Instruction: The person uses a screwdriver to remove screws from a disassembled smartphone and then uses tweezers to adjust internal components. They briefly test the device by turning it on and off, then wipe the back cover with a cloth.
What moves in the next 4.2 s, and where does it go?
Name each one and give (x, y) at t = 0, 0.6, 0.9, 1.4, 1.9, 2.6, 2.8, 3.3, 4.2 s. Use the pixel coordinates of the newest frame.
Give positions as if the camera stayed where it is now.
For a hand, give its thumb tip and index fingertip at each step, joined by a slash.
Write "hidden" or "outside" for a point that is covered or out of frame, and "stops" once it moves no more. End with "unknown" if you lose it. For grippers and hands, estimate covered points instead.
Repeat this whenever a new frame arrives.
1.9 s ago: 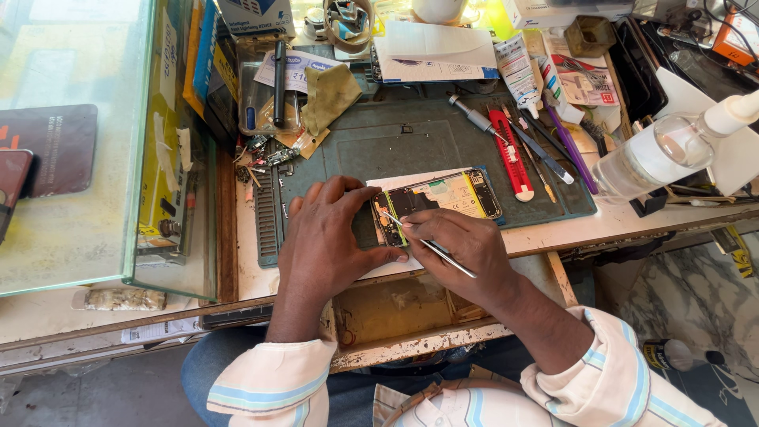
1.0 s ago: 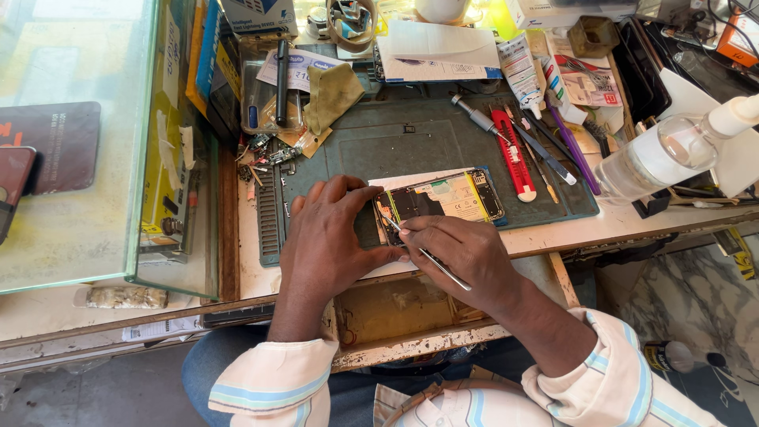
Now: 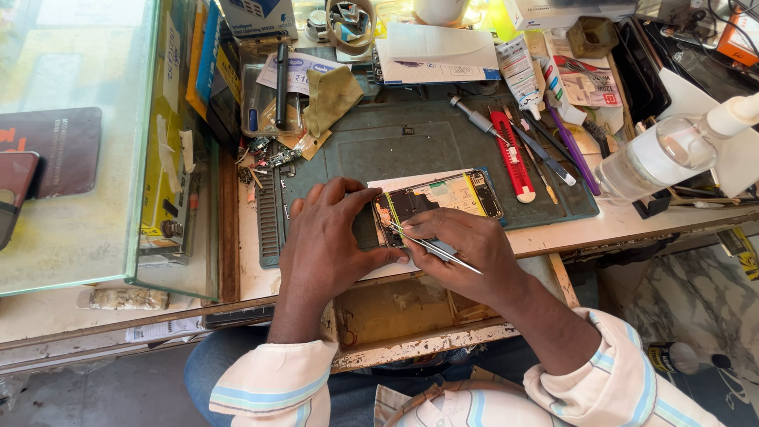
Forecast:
left hand: (402, 266)/(375, 193) (400, 265)/(374, 193) (402, 267)/(375, 193) (376, 217)/(382, 212) (372, 202)/(376, 215) (382, 214)/(379, 211) (380, 218)/(378, 209) (369, 195)/(382, 195) (383, 210)/(367, 215)

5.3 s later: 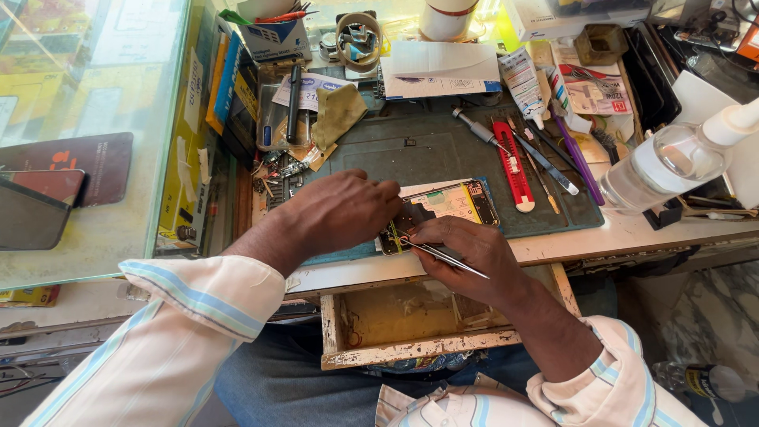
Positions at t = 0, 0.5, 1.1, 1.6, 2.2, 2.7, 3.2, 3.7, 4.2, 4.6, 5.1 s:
left hand: (388, 215)/(381, 213) (381, 208)/(373, 215) (378, 221)/(364, 227) (385, 219)/(377, 222) (397, 209)/(377, 219) (384, 230)/(392, 218) (377, 221)/(386, 215) (374, 220)/(378, 218) (374, 222)/(377, 220) (380, 217)/(385, 221) (382, 217)/(378, 212)

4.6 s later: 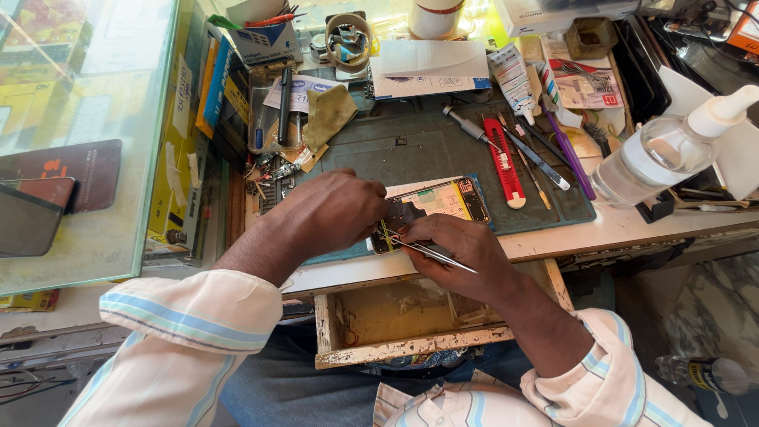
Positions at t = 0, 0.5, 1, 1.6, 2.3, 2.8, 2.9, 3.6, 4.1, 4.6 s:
left hand: (372, 218)/(377, 222) (374, 218)/(370, 213) (366, 214)/(369, 207) (364, 208)/(364, 200) (357, 207)/(362, 198) (361, 215)/(364, 208) (362, 214)/(364, 207) (361, 208)/(363, 204) (364, 202)/(364, 198) (332, 231)/(335, 228)

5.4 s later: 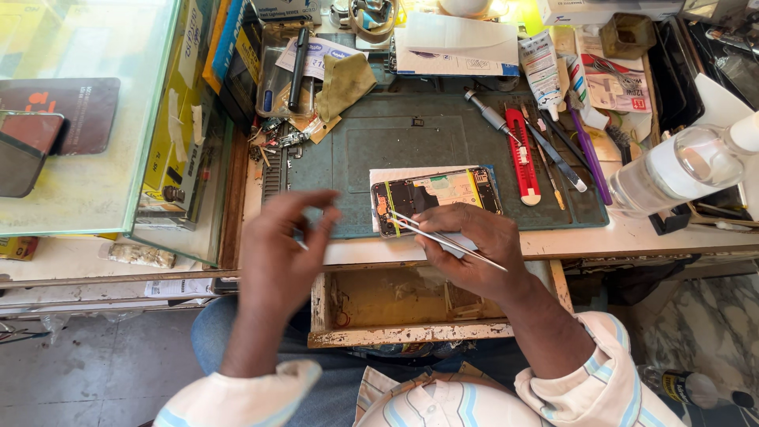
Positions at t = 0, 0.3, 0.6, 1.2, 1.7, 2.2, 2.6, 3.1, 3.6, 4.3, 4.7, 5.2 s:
metal tweezers: (448, 242) (467, 261) (457, 265) (484, 234) (481, 233) (469, 229) (482, 223) (488, 216) (488, 213) (500, 183) stops
left hand: (336, 216)/(334, 197) (398, 259)/(397, 247) (376, 276)/(374, 271) (307, 210)/(315, 198) (371, 228)/(348, 200) (396, 254)/(360, 185) (393, 251)/(365, 191) (393, 252)/(365, 186) (392, 252)/(368, 176) (388, 242)/(375, 170) stops
right hand: (420, 240)/(425, 227) (428, 267)/(430, 255) (428, 280)/(433, 267) (452, 228)/(462, 218) (453, 233)/(455, 220) (439, 227)/(447, 209) (451, 217)/(450, 204) (467, 206)/(465, 190) (468, 208)/(469, 188) (467, 211)/(486, 157) (473, 198)/(489, 156) (477, 196)/(490, 156)

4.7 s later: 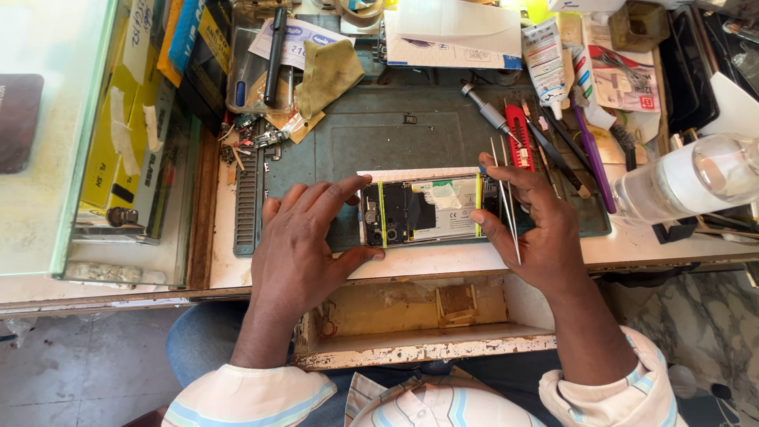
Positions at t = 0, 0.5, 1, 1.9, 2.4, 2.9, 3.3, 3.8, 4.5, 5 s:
opened smartphone with yellow rubber bands: (431, 210) (432, 210) (431, 211) (431, 213) (431, 213) (431, 213) (431, 213) (431, 213) (433, 213) (496, 128)
metal tweezers: (508, 202) (508, 201) (507, 201) (535, 193) (590, 186) (548, 142) (544, 146) (539, 152) stops
left hand: (381, 261)/(362, 180) (382, 260)/(360, 178) (377, 256)/(361, 175) (376, 257)/(361, 176) (373, 258)/(361, 176) (371, 259)/(359, 178) (372, 260)/(356, 179) (369, 259)/(354, 177) (388, 260)/(350, 169) (382, 252)/(352, 176)
right hand: (473, 215)/(493, 169) (476, 213)/(494, 169) (476, 214)/(492, 168) (512, 194)/(518, 162) (556, 169)/(554, 153) (555, 167)/(560, 131) (530, 173)/(528, 128) (471, 254)/(470, 167) (437, 252)/(418, 179) (552, 137)/(481, 112)

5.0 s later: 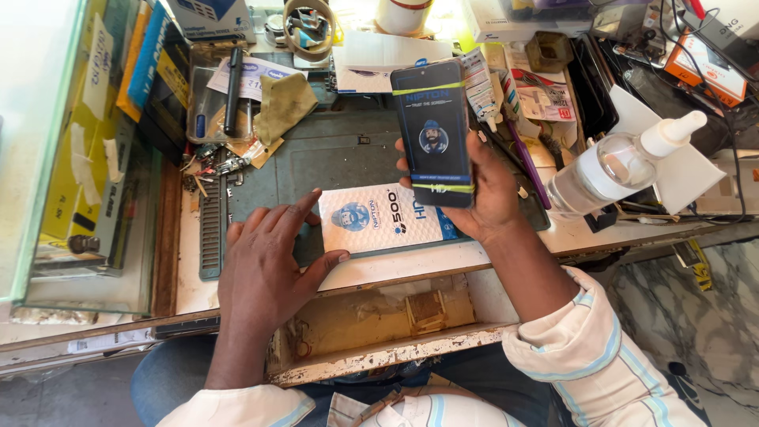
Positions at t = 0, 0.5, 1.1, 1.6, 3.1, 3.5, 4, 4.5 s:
opened smartphone with yellow rubber bands: (433, 134) (442, 134) (444, 136) (447, 136) (385, 218) stops
right hand: (478, 137)/(421, 123) (487, 131)/(430, 122) (489, 129)/(426, 121) (493, 131)/(428, 119) (389, 257)/(371, 184) (392, 259)/(370, 189) (419, 251)/(412, 166) (421, 248)/(416, 169)

